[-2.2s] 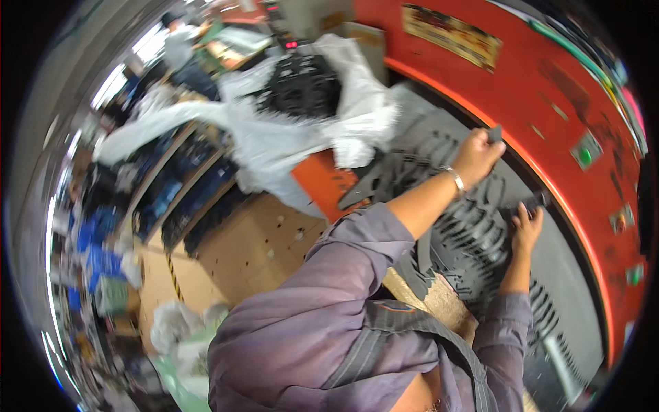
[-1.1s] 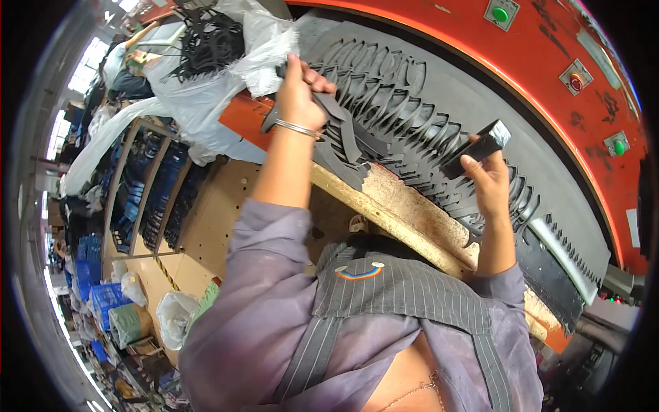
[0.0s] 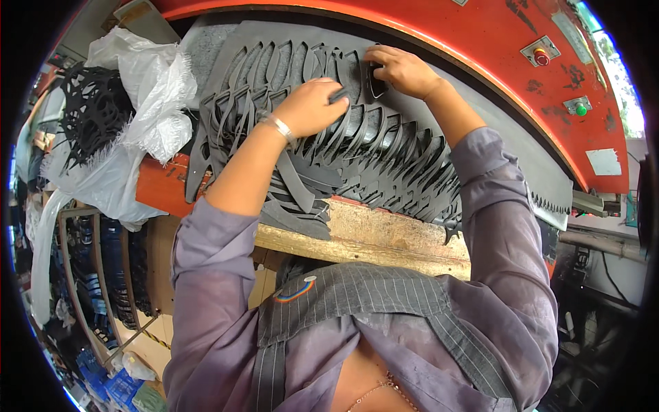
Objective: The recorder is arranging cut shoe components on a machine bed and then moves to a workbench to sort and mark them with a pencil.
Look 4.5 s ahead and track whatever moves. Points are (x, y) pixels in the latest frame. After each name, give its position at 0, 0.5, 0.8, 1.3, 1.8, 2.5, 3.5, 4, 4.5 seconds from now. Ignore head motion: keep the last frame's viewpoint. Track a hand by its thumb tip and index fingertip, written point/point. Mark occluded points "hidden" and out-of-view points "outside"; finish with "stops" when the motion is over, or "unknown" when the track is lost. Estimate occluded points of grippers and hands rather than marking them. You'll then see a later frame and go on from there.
curved metal cutting die: (375, 77) (377, 76) (376, 77) (377, 82) hidden hidden (375, 69) (432, 88) (431, 108)
bunch of gray cut shoe pieces: (337, 96) (360, 104) (357, 105) (337, 61) (521, 107) (187, 118) (313, 85) (350, 81) (367, 74)
sliding press bed with wooden handle: (373, 233) (373, 233) (373, 233) (373, 233) (373, 233) (372, 214) (380, 230) stops
left hand: (346, 101)/(336, 96) (359, 113)/(356, 101) (358, 112)/(356, 103) (353, 64)/(336, 56) (533, 131)/(504, 117) (199, 117)/(189, 104) (356, 95)/(359, 81) (357, 86)/(353, 74) (367, 57)/(356, 58)
right hand: (385, 77)/(381, 77) (374, 115)/(377, 65) (372, 117)/(374, 67) (403, 111)/(421, 67) (608, 200)/(607, 205) (372, 245)/(384, 229) (365, 90)/(385, 68) (425, 105)/(429, 85) (428, 113)/(425, 100)

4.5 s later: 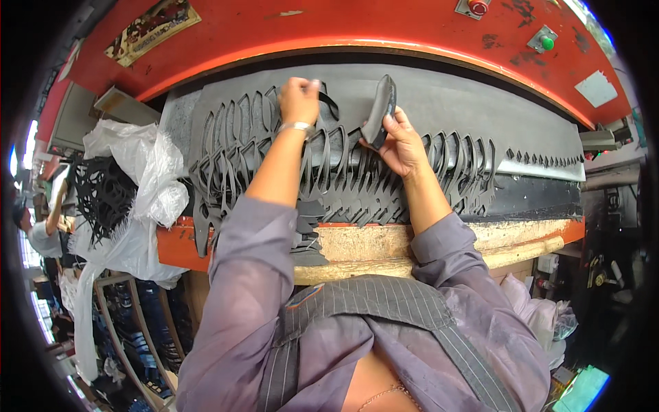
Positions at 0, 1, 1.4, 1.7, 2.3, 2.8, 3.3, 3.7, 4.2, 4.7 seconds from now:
curved metal cutting die: (380, 111) (350, 97) (346, 97) (340, 98) (338, 98) (344, 105) hidden hidden hidden (334, 94)
bunch of gray cut shoe pieces: (323, 98) (260, 132) (320, 86) (325, 90) (327, 90) (300, 58) (415, 62) (215, 186) (305, 203) hidden
sliding press bed with wooden handle: (360, 247) (360, 247) (360, 247) (360, 247) (360, 247) (360, 247) (360, 247) (383, 241) (373, 231) (375, 249)
left hand: (317, 83)/(308, 87) (266, 103)/(266, 103) (320, 95)/(317, 91) (325, 102)/(323, 97) (328, 101)/(327, 91) (314, 59)/(318, 62) (420, 82)/(398, 74) (210, 162)/(227, 157) (308, 220)/(305, 197) (339, 135)/(340, 123)
right hand: (385, 116)/(382, 104) (366, 93)/(359, 94) (371, 111)/(347, 84) (358, 132)/(345, 89) (357, 133)/(344, 90) (512, 69)/(516, 57) (605, 134)/(606, 133) (372, 278)/(375, 253) (371, 271)/(375, 252) (336, 104)/(350, 81)

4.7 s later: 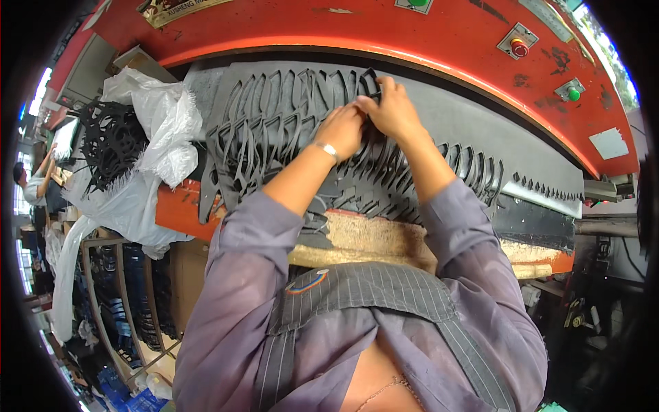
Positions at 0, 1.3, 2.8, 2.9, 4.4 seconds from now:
curved metal cutting die: (370, 87) (404, 101) (397, 107) (397, 107) (399, 115)
bunch of gray cut shoe pieces: hidden (342, 85) (364, 90) (364, 81) (398, 149)
left hand: (364, 127)/(366, 116) (368, 96)/(341, 90) (380, 98)/(379, 88) (383, 88)/(379, 83) (383, 155)/(390, 145)
right hand: (368, 97)/(384, 80) (421, 97)/(409, 94) (431, 126)/(443, 94) (461, 120)/(477, 94) (402, 123)/(415, 123)

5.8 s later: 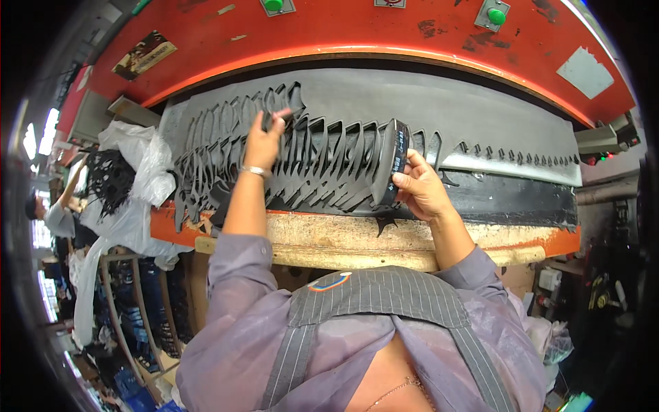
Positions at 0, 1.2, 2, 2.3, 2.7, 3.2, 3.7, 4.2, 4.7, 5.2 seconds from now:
curved metal cutting die: (391, 163) (321, 140) (380, 85) (360, 90) (362, 94) (362, 100) (345, 112) stops
bunch of gray cut shoe pieces: (269, 121) (225, 204) hidden hidden hidden hidden hidden hidden hidden hidden
sliding press bed with wooden handle: (350, 240) (350, 240) (350, 240) (350, 240) (350, 240) (350, 240) (350, 240) (350, 240) (339, 225) (336, 272)
left hand: (283, 117)/(280, 116) (281, 148)/(281, 141) (237, 194)/(237, 173) (266, 146)/(265, 127) (302, 101)/(311, 89) (302, 104)/(309, 90) (293, 102)/(297, 90) (280, 62)/(269, 75) (324, 245)/(320, 244) (328, 209)/(326, 202)
right hand: (392, 174)/(391, 154) (304, 179)/(299, 155) (342, 111)/(340, 68) (335, 89)/(320, 93) (332, 124)/(321, 89) (324, 135)/(321, 93) (328, 130)/(334, 79) (567, 69)/(588, 86) (349, 262)/(347, 243) (340, 221)/(346, 205)

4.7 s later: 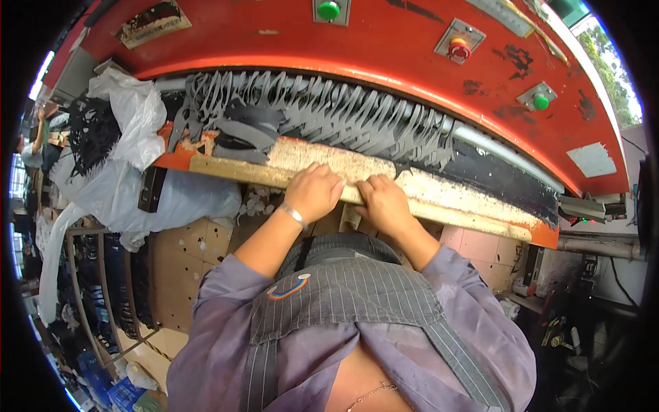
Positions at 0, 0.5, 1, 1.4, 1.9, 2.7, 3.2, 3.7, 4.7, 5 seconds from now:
curved metal cutting die: (353, 89) (353, 89) (397, 94) (401, 118) (390, 115) (388, 102) (381, 102) (380, 105) hidden hidden
bunch of gray cut shoe pieces: hidden hidden (355, 93) (356, 95) (324, 67) (301, 80) (359, 93) (358, 95) (339, 43) (345, 115)
sliding press bed with wooden handle: (350, 175) (350, 219) stops
left hand: (342, 185)/(335, 186) (354, 148)/(350, 143) (353, 132)/(345, 113) (358, 87)/(350, 82) (303, 61)/(304, 60) (329, 84)/(315, 96) (355, 105)/(352, 93) (358, 103)/(355, 87) (361, 25)/(346, 28) (356, 118)/(337, 118)
right hand: (361, 210)/(364, 187) (365, 160)/(370, 148) (392, 86)/(391, 82) (406, 110)/(400, 102) (395, 112)/(398, 104) (397, 92)/(389, 91) (387, 116)/(377, 86) (375, 125)/(384, 110) (574, 105)/(586, 113) (528, 146)/(540, 142)

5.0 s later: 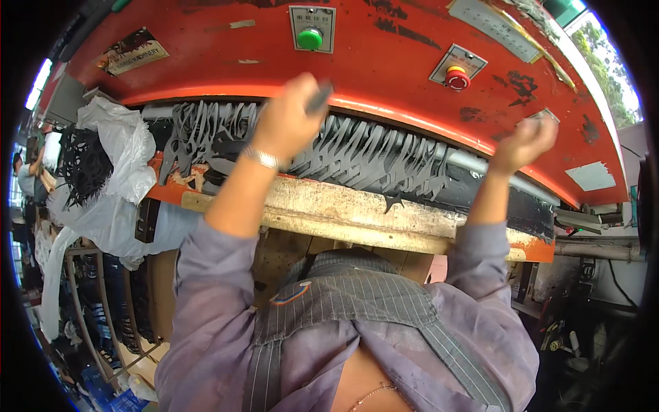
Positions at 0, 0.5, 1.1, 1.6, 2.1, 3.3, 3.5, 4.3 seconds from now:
curved metal cutting die: hidden hidden (355, 95) (382, 129) (391, 106) (383, 107) (377, 102) (377, 104)
bunch of gray cut shoe pieces: (318, 99) (330, 213) (353, 146) (361, 120) (354, 87) (274, 81) (267, 100) (312, 113)
sliding press bed with wooden handle: (342, 211) (342, 199) (340, 236) stops
left hand: (330, 102)/(312, 104) (335, 221)/(333, 214) (343, 146)/(350, 129) (376, 122)/(368, 130) (365, 93)/(348, 79) (281, 67)/(282, 55) (269, 85)/(273, 71) (322, 98)/(325, 95)
right hand: (517, 120)/(530, 114) (361, 236)/(360, 217) (352, 107)/(366, 97) (379, 158)/(380, 138) (404, 108)/(397, 105) (382, 138)/(385, 100) (382, 133)/(379, 94) (382, 138)/(378, 98)

